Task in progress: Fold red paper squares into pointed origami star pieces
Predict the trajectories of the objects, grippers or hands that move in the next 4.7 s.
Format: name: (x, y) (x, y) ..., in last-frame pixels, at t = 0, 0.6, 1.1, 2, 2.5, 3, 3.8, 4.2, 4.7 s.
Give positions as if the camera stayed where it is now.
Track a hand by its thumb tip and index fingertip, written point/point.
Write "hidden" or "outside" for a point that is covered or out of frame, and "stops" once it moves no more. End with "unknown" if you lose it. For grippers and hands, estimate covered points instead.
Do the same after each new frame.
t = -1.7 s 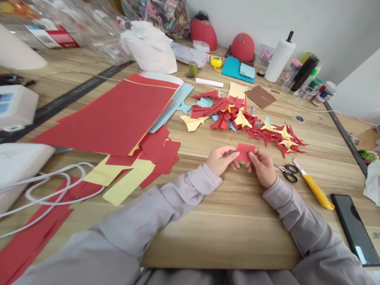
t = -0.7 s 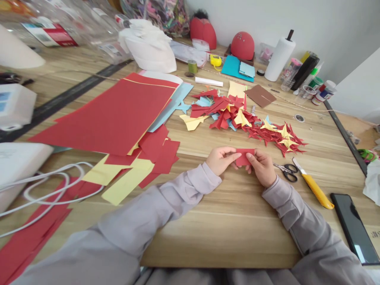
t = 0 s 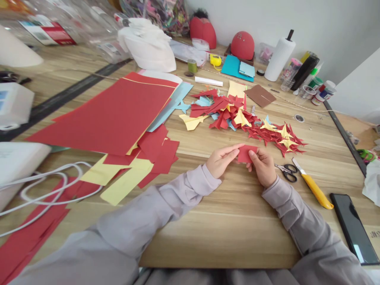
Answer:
small red paper square: (246, 154) (246, 157) (247, 156) (244, 152) stops
left hand: (240, 150)/(244, 143) (241, 160)/(244, 148) (243, 163)/(248, 154) (242, 155)/(242, 148) (241, 155)/(239, 144) (242, 159)/(239, 144) (241, 158)/(241, 154) (240, 151)/(240, 147) (242, 154)/(238, 151)
right hand: (250, 151)/(246, 154) (252, 149)/(246, 159) (254, 148)/(247, 155) (252, 150)/(246, 154) (253, 151)/(247, 154) (250, 152)/(251, 149) (243, 160)/(245, 155) (244, 158)/(245, 157) (245, 156)/(246, 156)

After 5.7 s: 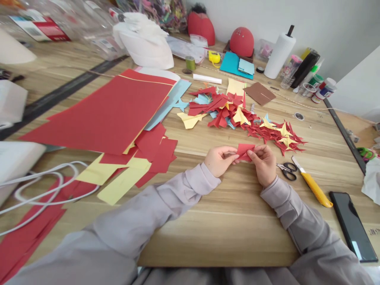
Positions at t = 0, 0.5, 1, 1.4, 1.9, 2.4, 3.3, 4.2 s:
left hand: (243, 155)/(239, 152) (245, 157)/(241, 154) (245, 160)/(244, 161) (243, 159)/(243, 163) (243, 158)/(243, 162) (244, 158)/(246, 152) (248, 160)/(244, 161) (244, 157)/(240, 164)
right hand: (248, 151)/(255, 151) (248, 152)/(254, 153) (247, 152)/(253, 154) (246, 153)/(253, 153) (244, 155)/(246, 158) (248, 150)/(249, 158) (245, 153)/(246, 161) (251, 148)/(248, 158)

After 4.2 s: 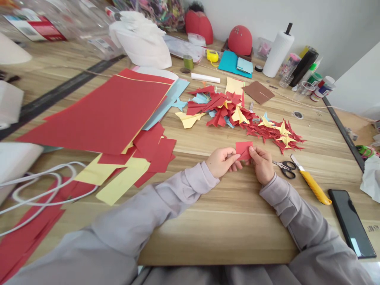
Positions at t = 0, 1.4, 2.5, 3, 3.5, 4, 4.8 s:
left hand: (243, 156)/(239, 163) (247, 158)/(244, 160) (245, 157)/(239, 149) (244, 162)/(238, 149) (240, 159)/(238, 145) (240, 156)/(237, 143) (242, 158)/(238, 147)
right hand: (249, 147)/(247, 157) (245, 150)/(244, 159) (241, 155)/(243, 160) (239, 156)/(238, 158) (244, 153)/(241, 160) (246, 150)/(244, 158) (247, 148)/(241, 156)

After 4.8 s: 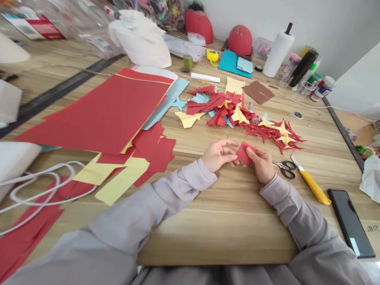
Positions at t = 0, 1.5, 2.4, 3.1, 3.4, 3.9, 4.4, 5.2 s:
small red paper square: (245, 153) (240, 154) (238, 149) (236, 152) (235, 153) (235, 155) (235, 157) (235, 159)
left hand: (242, 158)/(238, 146) (242, 155)/(236, 150) (240, 153)/(235, 142) (237, 146)/(236, 142) (239, 148)/(238, 143) stops
right hand: (247, 148)/(241, 156) (236, 162)/(234, 164) (244, 156)/(246, 143) (243, 157)/(240, 157) (241, 159)/(237, 159) (237, 156)/(237, 159) stops

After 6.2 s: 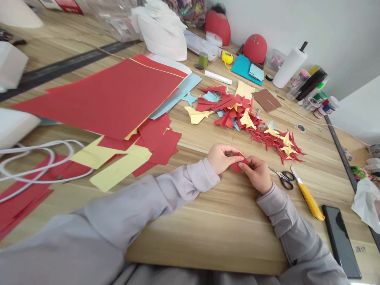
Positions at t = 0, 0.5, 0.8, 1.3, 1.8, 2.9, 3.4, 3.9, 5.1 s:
right hand: (238, 163)/(240, 168) (237, 165)/(239, 169) (236, 165)/(237, 170) (236, 166)/(240, 173) (236, 166)/(239, 172) (240, 164)/(239, 168) (241, 163)/(241, 166) (246, 159)/(247, 163) (250, 156)/(249, 161)

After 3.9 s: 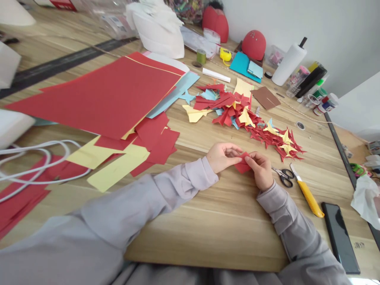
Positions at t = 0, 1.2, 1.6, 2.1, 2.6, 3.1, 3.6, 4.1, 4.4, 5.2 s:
small red paper square: (242, 163) (244, 162) (246, 161) (254, 157) (247, 158) (239, 163) (238, 161) (239, 160) stops
left hand: (244, 162)/(243, 152) (241, 159)/(243, 150) (240, 158)/(243, 150) (237, 157)/(241, 149) (242, 157)/(241, 148) (243, 157)/(240, 150) (242, 154)/(238, 148) (242, 152)/(238, 147) (244, 156)/(240, 148) (245, 157)/(239, 151)
right hand: (245, 157)/(246, 161) (249, 154)/(248, 159) (252, 153)/(251, 160) (259, 150)/(259, 155) (253, 152)/(252, 158) (242, 159)/(244, 166) (245, 160)/(245, 166) (246, 158)/(243, 164) (241, 161)/(239, 162) (241, 160)/(239, 162)

